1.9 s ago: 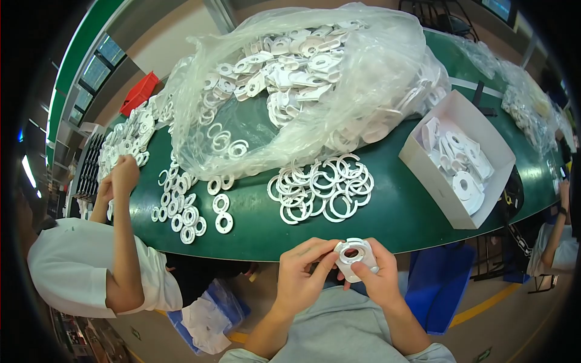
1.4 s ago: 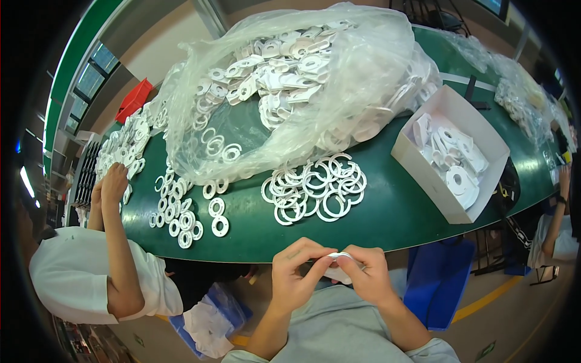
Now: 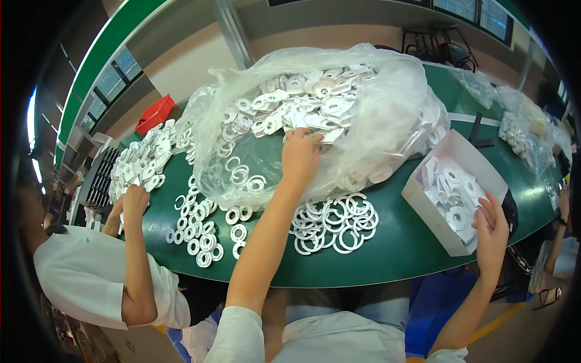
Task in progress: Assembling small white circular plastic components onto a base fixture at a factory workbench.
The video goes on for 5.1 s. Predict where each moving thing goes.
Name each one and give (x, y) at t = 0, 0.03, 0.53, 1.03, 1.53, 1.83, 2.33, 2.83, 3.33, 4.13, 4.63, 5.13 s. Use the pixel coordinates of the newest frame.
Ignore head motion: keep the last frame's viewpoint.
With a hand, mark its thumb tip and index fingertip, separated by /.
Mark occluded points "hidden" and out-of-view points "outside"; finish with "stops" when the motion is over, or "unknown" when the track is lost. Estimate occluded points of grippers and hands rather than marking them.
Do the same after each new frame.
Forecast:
white plastic base plate: (304, 130) (303, 129) (349, 250) (336, 263) (336, 267) (340, 271) (361, 266) (361, 262) (351, 267) (351, 273) (357, 271) (357, 280)
small white plastic washer: (240, 250) (240, 250) (240, 250) (247, 251) (328, 260) (332, 264) (356, 259) (356, 254) (346, 258) (342, 266) (352, 263) (353, 274)
white C-shaped retaining ring: hidden hidden hidden hidden hidden hidden (319, 212) (314, 198) (327, 242) (341, 258) (351, 263) (352, 272)
left hand: (316, 147)/(319, 138) (317, 146)/(320, 137) (324, 251)/(335, 240) (252, 258)/(248, 251) (316, 256)/(316, 248) (322, 261)/(321, 257) (320, 218)/(329, 211) (313, 188)/(319, 182) (334, 231)/(335, 220) (351, 260)/(354, 251) (333, 263)/(336, 251) (339, 276)/(341, 265)
right hand: (480, 210)/(487, 192) (481, 210)/(488, 192) (366, 251)/(347, 246) (339, 268)/(330, 253) (334, 273)/(327, 257) (340, 270)/(332, 262) (363, 262)/(353, 256) (365, 257)/(355, 252) (366, 254)/(346, 254) (351, 269)/(341, 259) (357, 275)/(350, 258) (359, 272)/(347, 271)

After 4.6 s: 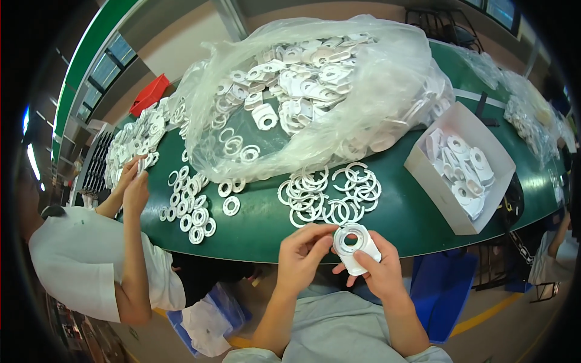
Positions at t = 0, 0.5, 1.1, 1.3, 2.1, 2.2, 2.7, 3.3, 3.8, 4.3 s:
white plastic base plate: (356, 248) (356, 258) (346, 268) (343, 266) (498, 183) (492, 167) (479, 161) stops
white plastic base plate: (264, 117) (264, 117) (264, 117) (264, 117) (264, 117) (264, 117) (261, 120) (320, 195) (321, 235) (327, 233)
small white plastic washer: (350, 240) (352, 251) (341, 262) hidden hidden hidden hidden hidden hidden hidden
small white plastic washer: (231, 206) (231, 206) (231, 206) (231, 206) (231, 206) (231, 206) (231, 206) (231, 206) (234, 208) (314, 227)
white C-shaped retaining ring: (350, 239) (351, 249) (343, 258) (338, 254) hidden hidden hidden hidden hidden hidden
left hand: (329, 239)/(333, 225) (336, 254)/(339, 242) (337, 255)/(340, 247) (340, 255)/(338, 244) (272, 144)/(271, 140) (268, 134)/(265, 131) (264, 135)/(260, 132) (292, 212)/(300, 198) (242, 217)/(238, 209) (300, 249)/(314, 232)
right hand: (356, 252)/(348, 234) (358, 250)/(345, 248) (347, 256)/(337, 262) (355, 247)/(339, 260) (497, 184)/(496, 170) (493, 172)/(495, 160) (369, 247)/(360, 242) (370, 210)/(334, 213) (330, 239)/(325, 218) (328, 239)/(323, 226)

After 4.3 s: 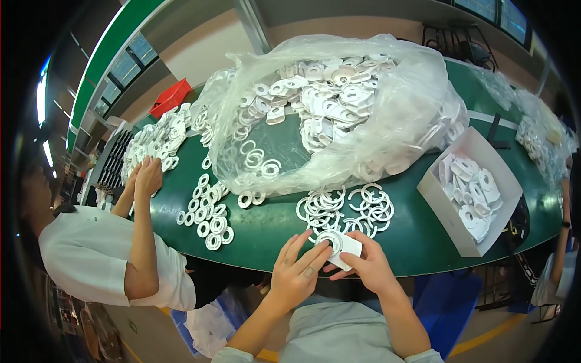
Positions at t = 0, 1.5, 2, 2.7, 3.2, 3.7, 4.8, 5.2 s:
white plastic base plate: (340, 249) (360, 253) (365, 253) (367, 251) (368, 259) (362, 261) (366, 252) (501, 224)
small white plastic washer: (330, 242) (354, 247) (357, 247) (360, 245) (365, 252) hidden (364, 242) hidden
white C-shaped retaining ring: hidden (351, 244) (353, 246) (356, 244) (364, 250) (360, 252) (363, 241) hidden
left hand: (314, 262)/(329, 247) (348, 232)/(350, 225) (345, 234)/(349, 225) (346, 248)/(348, 232) (349, 251)/(352, 239) (352, 252)/(355, 242) (323, 255)/(320, 246) (330, 256)/(325, 234)
right hand: (341, 254)/(337, 242) (375, 236)/(357, 238) (362, 254)/(359, 241) (366, 255)/(367, 241) (362, 261)/(358, 254) (366, 251)/(355, 258) (378, 238)/(361, 242) (499, 220)/(502, 205)

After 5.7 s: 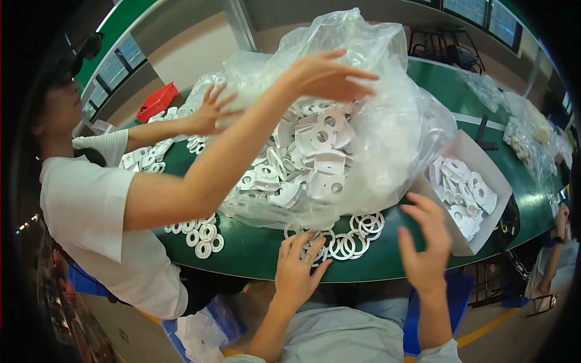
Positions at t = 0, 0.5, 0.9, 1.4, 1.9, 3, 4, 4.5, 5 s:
white plastic base plate: hidden hidden hidden hidden (372, 134) (351, 271) (323, 266) (326, 271) (340, 274)
small white plastic washer: hidden hidden hidden hidden hidden hidden (321, 256) (322, 262) (336, 266)
large clear plastic bag of parts: (331, 127) (324, 127) (337, 119) (316, 125) stops
left hand: (327, 261)/(324, 239) (325, 261)/(323, 240) (327, 262)/(325, 241) (331, 262)/(328, 238) (328, 264)/(325, 241) (273, 244)/(264, 234) (309, 277)/(318, 263) (315, 275)/(311, 270) (315, 263)/(311, 254)
right hand: (412, 229)/(413, 208) (374, 140)/(376, 125) (421, 161)/(423, 135) (403, 198)/(398, 176) (364, 144)/(366, 126) (342, 272)/(336, 248) (328, 268)/(319, 252) (328, 269)/(317, 264) (340, 266)/(330, 264)

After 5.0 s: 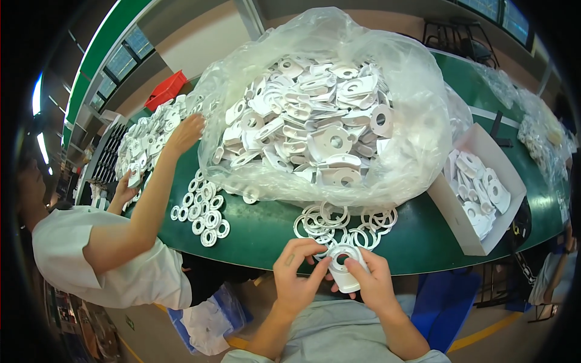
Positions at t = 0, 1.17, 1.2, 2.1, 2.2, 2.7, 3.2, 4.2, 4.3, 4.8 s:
white plastic base plate: (347, 268) (365, 246) (365, 246) (359, 251) (359, 251) (359, 254) (356, 256) (357, 257) (357, 257) (352, 269)
small white plastic washer: (343, 260) (365, 235) (365, 236) (357, 241) (356, 241) (357, 243) (353, 246) (355, 249) (354, 249) (349, 261)
white C-shaped retaining ring: hidden (336, 230) (336, 231) (356, 243) (355, 243) (355, 243) (353, 245) (354, 246) (354, 246) (349, 258)
left hand: (322, 256)/(318, 246) (334, 242)/(330, 235) (334, 244)/(329, 238) (342, 238)/(344, 232) (343, 239)/(345, 233) (340, 239)/(341, 229) (340, 244)/(341, 233) (339, 247)/(342, 236) (339, 248)/(341, 238) (345, 250)/(346, 244)
right hand: (348, 259)/(338, 257) (367, 247)/(358, 232) (366, 248)/(358, 232) (377, 237)/(351, 235) (377, 238)/(351, 236) (356, 257)/(349, 239) (355, 259)/(346, 239) (355, 252)/(347, 245) (358, 251)/(347, 247) (356, 250)/(345, 263)

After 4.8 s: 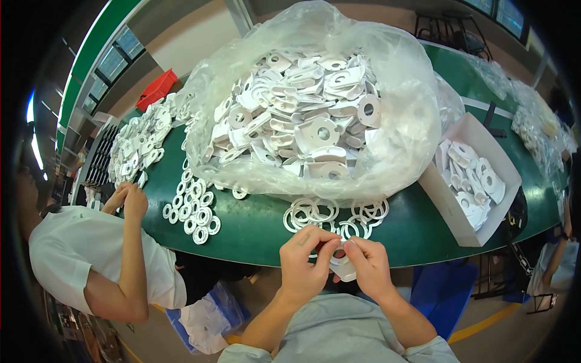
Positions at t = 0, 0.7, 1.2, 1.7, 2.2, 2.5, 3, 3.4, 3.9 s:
white plastic base plate: (343, 262) (506, 188) hidden hidden hidden hidden hidden hidden hidden
white plastic base plate: (319, 134) (319, 134) (357, 231) (346, 248) (341, 255) (345, 251) (346, 243) (346, 238) (349, 236)
small white plastic washer: (240, 192) (240, 192) (240, 192) (242, 196) (332, 247) (340, 244) (343, 233) (343, 230) (345, 228)
left hand: (335, 244)/(335, 237) (309, 153)/(310, 136) (357, 245)/(349, 227) (247, 199)/(237, 194) (328, 244)/(326, 227) (311, 245)/(309, 230) (294, 226)/(296, 220) (315, 203)/(314, 198) (305, 200)/(303, 194)
right hand: (346, 243)/(336, 257) (497, 189)/(501, 176) (363, 255)/(374, 208) (341, 252)/(331, 235) (334, 260)/(328, 243) (346, 247)/(338, 240) (345, 241)/(339, 235) (345, 237)/(338, 229) (348, 235)/(341, 226)

